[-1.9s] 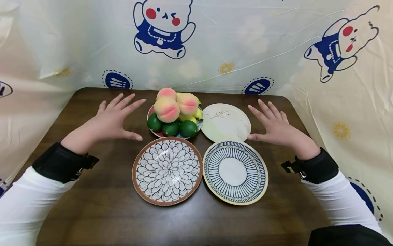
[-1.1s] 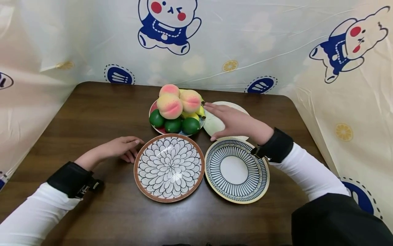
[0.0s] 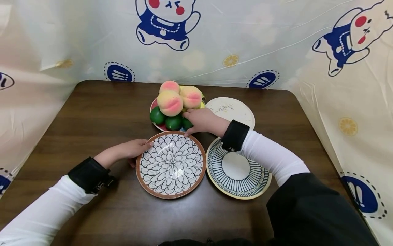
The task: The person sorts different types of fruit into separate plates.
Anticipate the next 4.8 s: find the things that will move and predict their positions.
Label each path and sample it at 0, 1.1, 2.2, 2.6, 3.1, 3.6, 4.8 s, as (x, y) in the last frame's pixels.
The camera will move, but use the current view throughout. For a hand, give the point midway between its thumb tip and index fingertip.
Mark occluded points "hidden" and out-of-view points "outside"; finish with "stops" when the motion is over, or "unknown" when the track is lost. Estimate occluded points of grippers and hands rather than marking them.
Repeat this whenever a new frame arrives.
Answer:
green avocado: (188, 123) (178, 148) (181, 153) stops
green avocado: (174, 122) (174, 122) (174, 122) (174, 122) (178, 123) (179, 124) (190, 128)
right hand: (182, 127) (172, 152) (167, 136) (167, 130) (169, 130) (172, 131) (186, 136)

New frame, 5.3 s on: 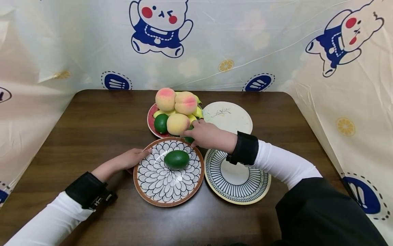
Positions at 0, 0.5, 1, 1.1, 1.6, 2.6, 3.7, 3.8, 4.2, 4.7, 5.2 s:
green avocado: (190, 135) (180, 150) (179, 183) (179, 184) (180, 183) (182, 178) stops
green avocado: (161, 124) (161, 124) (161, 124) (161, 124) (161, 124) (161, 124) (155, 124) (152, 122) (146, 120) (152, 170) (155, 184)
right hand: (184, 144) (174, 161) (173, 192) (173, 190) (174, 189) (156, 128) (150, 128) (147, 125) (140, 127) (147, 180) (150, 191)

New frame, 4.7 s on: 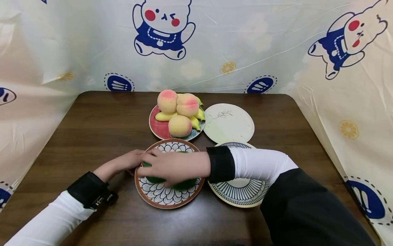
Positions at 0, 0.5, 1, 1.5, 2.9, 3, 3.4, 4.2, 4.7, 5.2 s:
green avocado: (154, 172) (157, 185) (156, 189) (157, 189) (160, 186) stops
left hand: (148, 159) (150, 160) (150, 159) (150, 159) (150, 161) (150, 161) (150, 160) (152, 115) (196, 104) (196, 109)
right hand: (149, 181) (151, 192) (150, 195) (152, 194) (253, 152) (262, 153) (263, 165) stops

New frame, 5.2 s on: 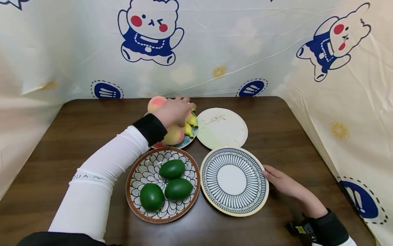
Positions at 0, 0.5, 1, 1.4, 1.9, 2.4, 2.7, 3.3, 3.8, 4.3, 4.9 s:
pink and yellow peach: (183, 113) (183, 112) (213, 113) (227, 174) (223, 173) (221, 171) stops
left hand: (187, 115) (188, 113) (219, 118) (233, 178) (227, 178) (226, 176) (227, 175) (226, 134) (177, 100) (166, 107) (165, 108)

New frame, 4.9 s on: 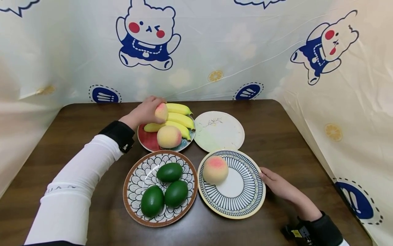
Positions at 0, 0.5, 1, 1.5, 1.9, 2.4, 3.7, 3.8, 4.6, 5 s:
pink and yellow peach: (158, 113) (159, 106) (214, 112) (246, 173) (241, 189) (234, 196) (229, 196) stops
left hand: (163, 111) (163, 105) (219, 117) (252, 181) (246, 200) (240, 206) (241, 153) (228, 136) (174, 142) (175, 145)

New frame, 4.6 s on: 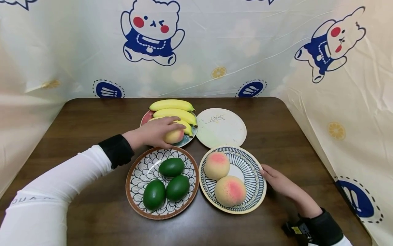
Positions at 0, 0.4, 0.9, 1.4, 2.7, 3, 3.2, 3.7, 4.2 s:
pink and yellow peach: (173, 134) (175, 135) (174, 133) (214, 124) (250, 168) (248, 169) (246, 170) stops
left hand: (176, 138) (178, 141) (176, 138) (216, 128) (256, 174) (253, 174) (252, 175) (252, 173) (214, 131)
right hand: (256, 170) (257, 170) (257, 170) (257, 170) (260, 169) (259, 170) (258, 171) (258, 170) (267, 157)

